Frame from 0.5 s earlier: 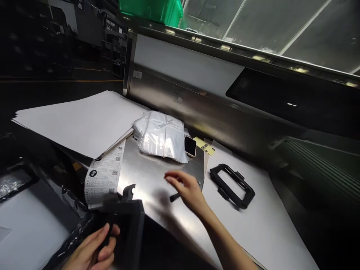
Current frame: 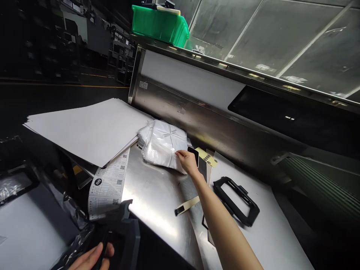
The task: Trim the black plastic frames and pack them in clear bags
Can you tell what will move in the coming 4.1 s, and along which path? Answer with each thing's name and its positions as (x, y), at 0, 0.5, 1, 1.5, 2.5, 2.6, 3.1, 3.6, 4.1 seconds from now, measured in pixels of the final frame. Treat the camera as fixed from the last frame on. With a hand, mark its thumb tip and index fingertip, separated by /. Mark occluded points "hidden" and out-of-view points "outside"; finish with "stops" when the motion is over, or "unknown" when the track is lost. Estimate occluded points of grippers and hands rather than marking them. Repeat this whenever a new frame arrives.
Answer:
black plastic frame: (114, 254) (98, 265) (128, 232) (149, 180) outside outside outside outside outside
clear plastic bag: (166, 146) (171, 206) (179, 176) (275, 197) outside outside outside outside outside
clear plastic bag: hidden hidden (167, 158) (187, 181) (184, 201) stops
right hand: (176, 150)/(176, 148) (172, 200)/(169, 200) (178, 173)/(176, 170) (333, 216)/(305, 207) outside outside outside outside outside

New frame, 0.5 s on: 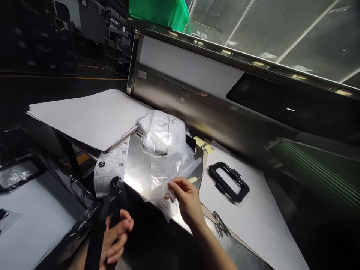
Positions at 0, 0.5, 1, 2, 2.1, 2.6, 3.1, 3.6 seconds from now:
black plastic frame: (107, 225) (130, 202) (149, 163) (95, 267) (103, 268) outside outside outside
clear plastic bag: (169, 184) (176, 160) (257, 167) (162, 265) (158, 265) (149, 263) outside outside
clear plastic bag: hidden (165, 144) (183, 163) (180, 178) stops
left hand: (131, 212)/(129, 218) (156, 174)/(157, 174) (163, 160)/(164, 159) (106, 249)/(99, 256) (101, 240)/(97, 262) (124, 260)/(120, 269) outside/(135, 259) (115, 268)/outside
right hand: (170, 178)/(167, 179) (175, 157)/(174, 154) (302, 177)/(281, 173) (169, 268)/outside (169, 257)/(162, 269) outside (146, 257)/(139, 262) outside

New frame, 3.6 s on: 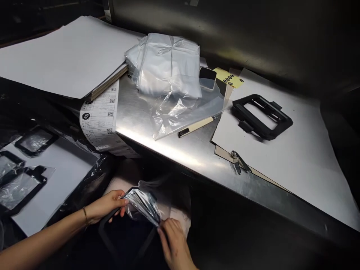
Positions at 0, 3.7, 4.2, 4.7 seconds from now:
black plastic frame: (128, 225) hidden outside outside
black plastic frame: (262, 115) (229, 129) (144, 186) (132, 189)
clear plastic bag: (157, 202) hidden outside outside
left hand: (130, 198)/(129, 205) (115, 157)/(124, 150) (110, 152)/(129, 172) (101, 156)/(116, 171)
right hand: (155, 231)/(155, 229) (231, 176)/(232, 163) unknown

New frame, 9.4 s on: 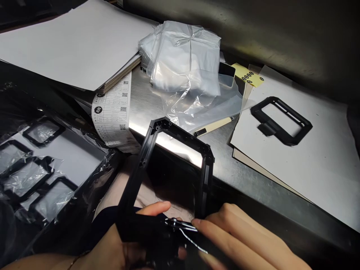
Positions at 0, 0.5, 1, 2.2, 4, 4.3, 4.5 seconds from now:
black plastic frame: hidden (171, 180) (186, 191) (153, 179) hidden hidden (162, 185)
metal nail clipper: hidden hidden (217, 182) hidden (263, 159) (267, 159) (267, 159)

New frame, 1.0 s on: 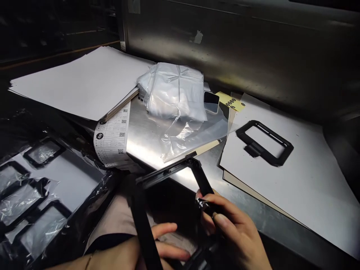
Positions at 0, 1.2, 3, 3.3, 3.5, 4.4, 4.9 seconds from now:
black plastic frame: (177, 218) (145, 206) hidden hidden (155, 211) (140, 220) (136, 245)
metal nail clipper: (207, 207) hidden (251, 182) (254, 182) stops
clear plastic bag: (192, 137) (192, 137) (192, 137) (192, 137) (192, 137) (156, 168) (159, 195)
cream utility knife: (204, 149) (204, 149) (204, 149) (204, 149) (204, 149) (204, 149) (198, 159)
left hand: outside/(174, 229) outside/(147, 227) unknown

